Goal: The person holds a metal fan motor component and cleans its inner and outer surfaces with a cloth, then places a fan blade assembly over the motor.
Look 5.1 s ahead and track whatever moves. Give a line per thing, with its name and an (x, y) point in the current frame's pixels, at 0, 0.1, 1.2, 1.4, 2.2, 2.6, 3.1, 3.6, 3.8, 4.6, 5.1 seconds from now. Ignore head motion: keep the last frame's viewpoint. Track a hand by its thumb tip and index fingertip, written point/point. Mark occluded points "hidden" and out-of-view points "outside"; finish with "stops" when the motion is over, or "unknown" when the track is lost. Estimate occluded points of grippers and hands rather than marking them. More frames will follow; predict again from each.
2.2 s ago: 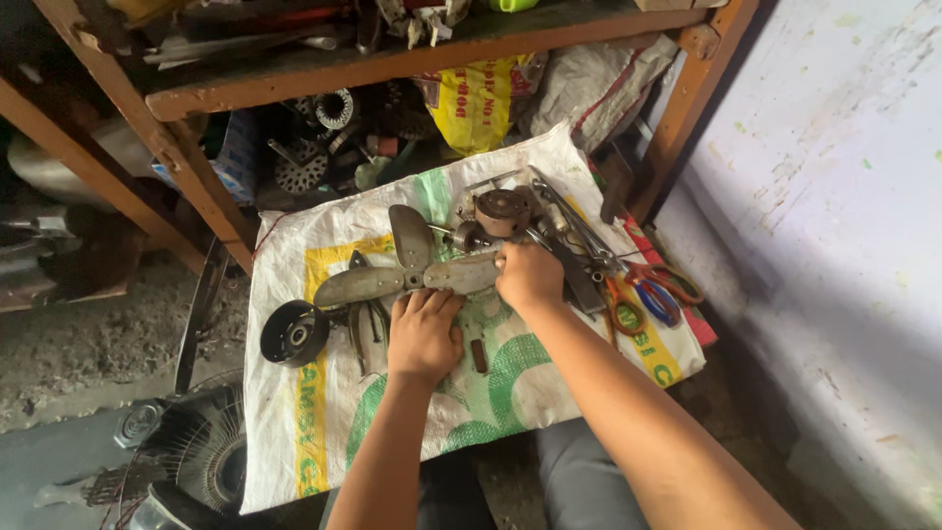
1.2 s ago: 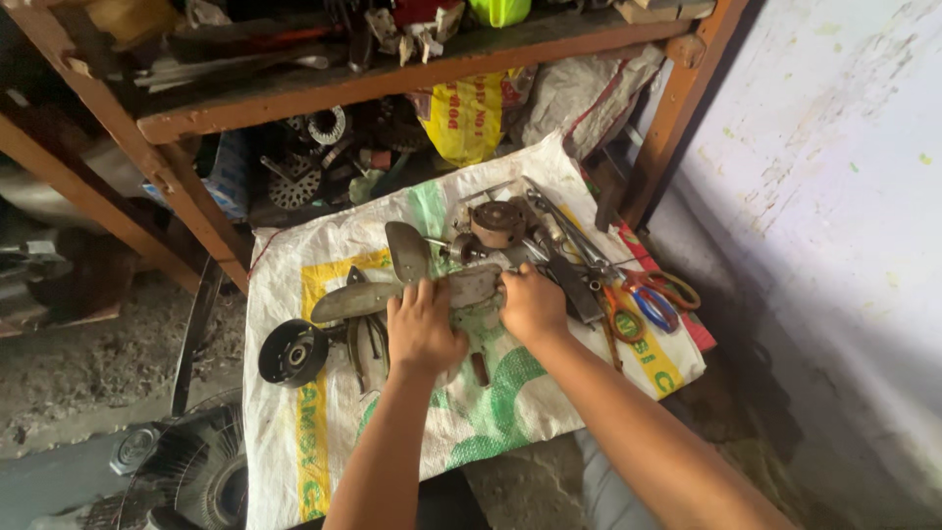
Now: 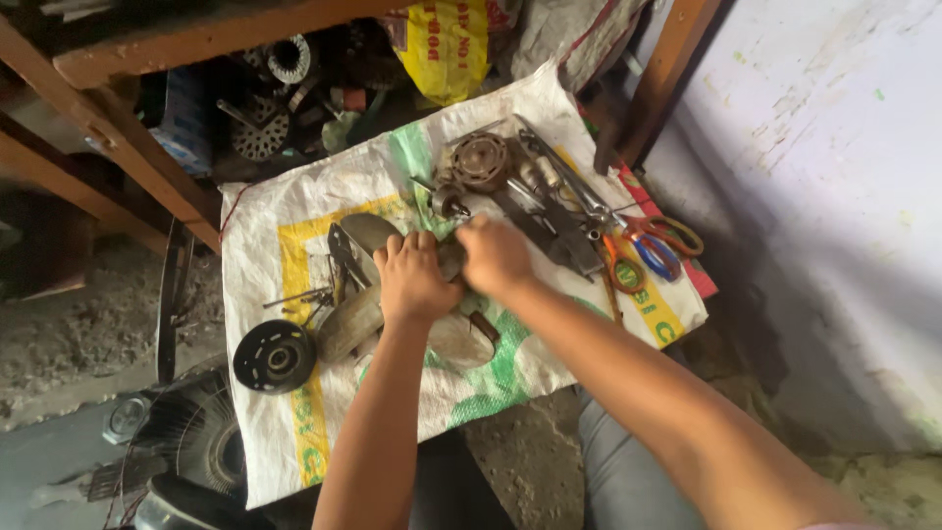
left hand: (460, 283)/(433, 248) (465, 282)/(433, 245) (456, 284)/(417, 221) (453, 286)/(419, 213) (457, 280)/(421, 221) (458, 281)/(424, 222) (460, 283)/(427, 226) (437, 271)/(421, 230) (408, 252)/(404, 216) (404, 248)/(404, 219) (401, 247)/(402, 219)
right hand: (480, 245)/(471, 233) (476, 249)/(467, 236) (477, 236)/(469, 233) (471, 244)/(463, 235) (479, 233)/(473, 231) (472, 232)/(472, 233) (478, 235)/(471, 231) (471, 245)/(462, 239) (465, 248)/(451, 236) (445, 255)/(437, 246) (444, 251)/(431, 246)

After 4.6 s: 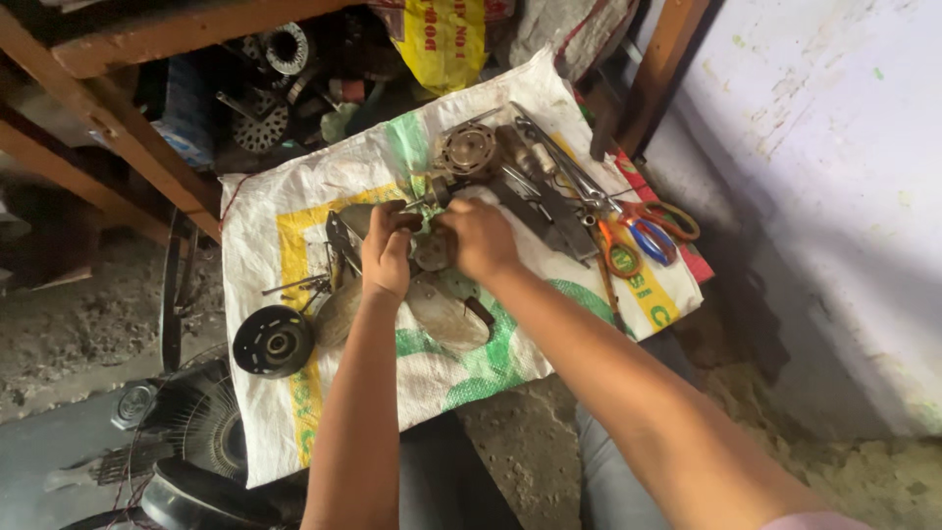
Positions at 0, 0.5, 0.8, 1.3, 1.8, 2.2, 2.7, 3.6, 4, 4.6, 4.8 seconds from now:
left hand: (402, 231)/(401, 202) (399, 230)/(400, 202) (397, 228)/(397, 199) (396, 227)/(396, 198) (397, 228)/(399, 200) (393, 228)/(396, 199) (395, 225)/(397, 197) (399, 226)/(398, 200) (398, 226)/(391, 199) (404, 229)/(390, 196) (401, 228)/(379, 193)
right hand: (443, 237)/(435, 229) (442, 233)/(429, 228) (446, 229)/(442, 231) (442, 244)/(436, 241) (433, 244)/(427, 242) (442, 236)/(438, 235) (439, 240)/(436, 240) (435, 240)/(437, 243) (430, 230)/(431, 233) (436, 239)/(438, 241) (450, 261)/(448, 258)

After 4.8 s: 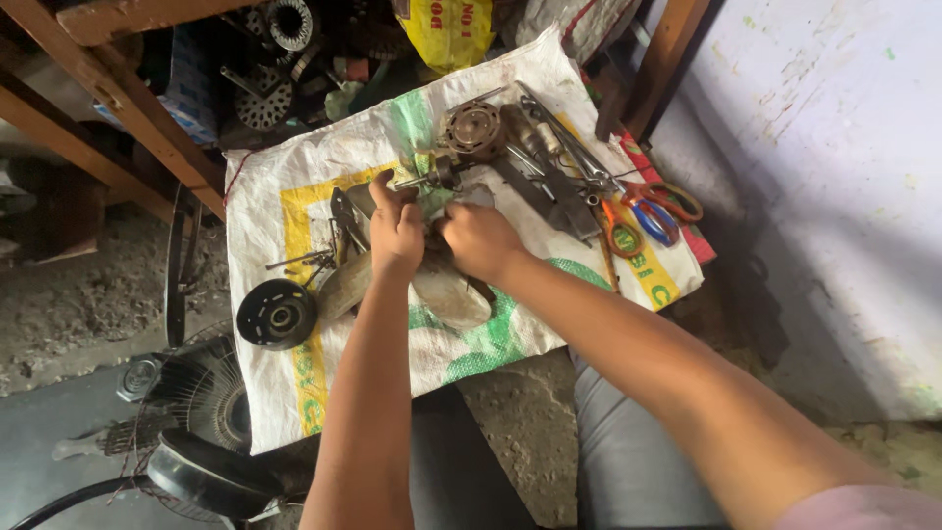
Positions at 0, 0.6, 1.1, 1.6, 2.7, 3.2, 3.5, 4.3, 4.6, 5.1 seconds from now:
grey metal four-blade fan: (403, 252) (408, 249) (405, 249) (408, 250) (406, 250) (407, 251) (408, 252) (416, 249) (403, 213) (408, 260)
small dark scrap of abrasive cloth: hidden hidden hidden (462, 187) (440, 228) (468, 202) (471, 188) (531, 157) (529, 154) (517, 160)
left hand: (407, 207)/(385, 171) (409, 207)/(386, 172) (408, 210)/(378, 168) (412, 212)/(381, 170) (411, 213)/(395, 175) (411, 218)/(396, 177) (424, 219)/(411, 186) (461, 230)/(443, 197) (433, 157)/(416, 152) (384, 222)/(347, 217)
right hand: (455, 240)/(453, 238) (442, 214)/(443, 220) (426, 213)/(432, 217) (470, 196)/(459, 186) (460, 245)/(458, 236) (480, 216)/(466, 207) (482, 210)/(475, 202) (531, 156)/(530, 142) (532, 156)/(530, 140) (521, 161)/(516, 148)

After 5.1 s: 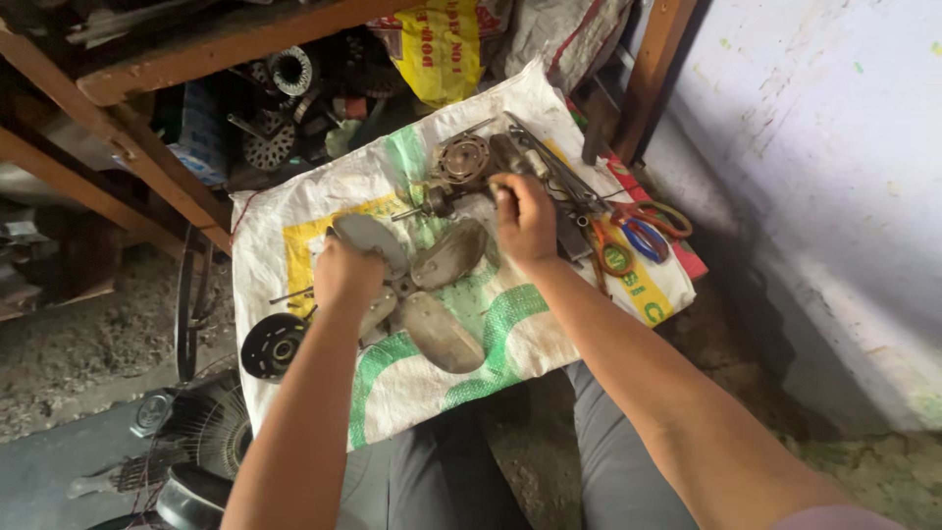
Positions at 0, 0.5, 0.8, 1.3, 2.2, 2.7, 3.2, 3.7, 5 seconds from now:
small dark scrap of abrasive cloth: (499, 191) (470, 232) (474, 213) (483, 203) (472, 213) (470, 218) (469, 219) (461, 252) (468, 241)
left hand: (376, 252)/(342, 248) (441, 268)/(423, 250) (437, 263)/(427, 249) (440, 261)/(429, 245) (474, 226)/(468, 217) (470, 232)/(459, 221) (469, 233)/(459, 218) (436, 259)/(426, 247) (427, 257)/(428, 248)
right hand: (503, 192)/(498, 181) (465, 236)/(466, 226) (475, 215)/(472, 209) (485, 211)/(482, 183) (481, 222)/(478, 207) (478, 229)/(486, 220) (479, 226)/(488, 213) (461, 258)/(461, 246) (475, 247)/(474, 242)

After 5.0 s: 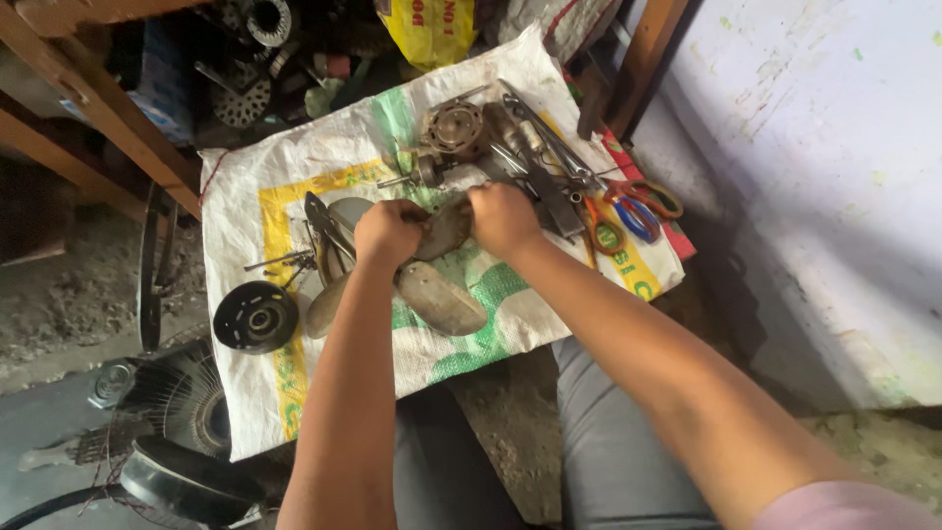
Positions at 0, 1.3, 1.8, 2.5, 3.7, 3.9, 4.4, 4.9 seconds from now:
small dark scrap of abrasive cloth: (467, 211) (463, 222) (462, 222) (461, 186) (479, 211) (469, 182) stops
left hand: (424, 226)/(424, 217) (423, 225)/(424, 215) (427, 227)/(422, 220) (427, 223)/(426, 213) (443, 222)/(428, 215) (432, 223)/(431, 214) stops
right hand: (473, 217)/(473, 211) (459, 272)/(462, 223) (460, 273)/(464, 222) (445, 240)/(452, 190) (467, 265)/(478, 214) (448, 225)/(463, 182) (445, 221)/(465, 179) (454, 229)/(470, 183)

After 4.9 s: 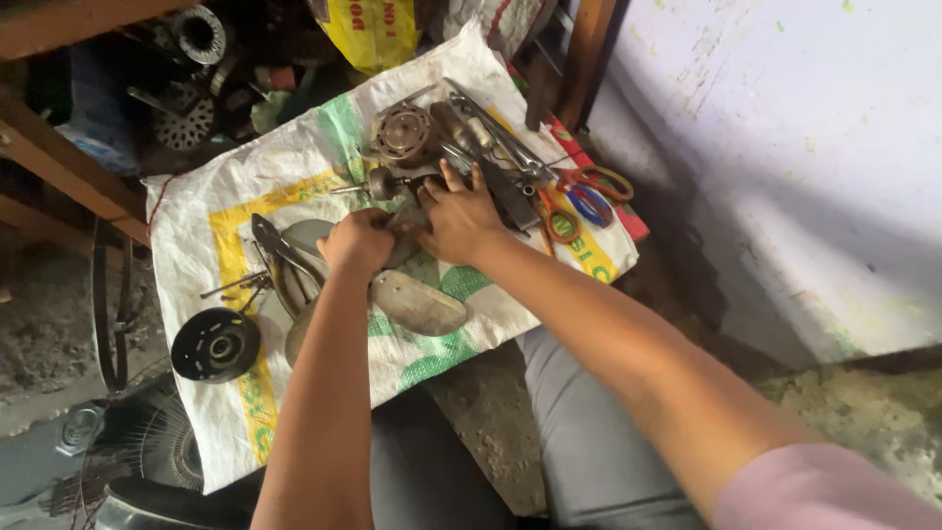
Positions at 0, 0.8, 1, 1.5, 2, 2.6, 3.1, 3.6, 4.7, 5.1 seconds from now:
small dark scrap of abrasive cloth: (425, 187) (439, 215) (444, 223) (422, 238) (429, 201) (410, 244) (433, 219) (433, 209) (413, 242) (421, 229)
right hand: (410, 234)/(423, 186) (439, 268)/(441, 221) (449, 253)/(444, 238) (438, 248)/(432, 241) (441, 211)/(435, 208) (427, 254)/(422, 250) (452, 233)/(443, 227) (449, 221)/(436, 212) (447, 249)/(429, 242) (451, 244)/(430, 236)

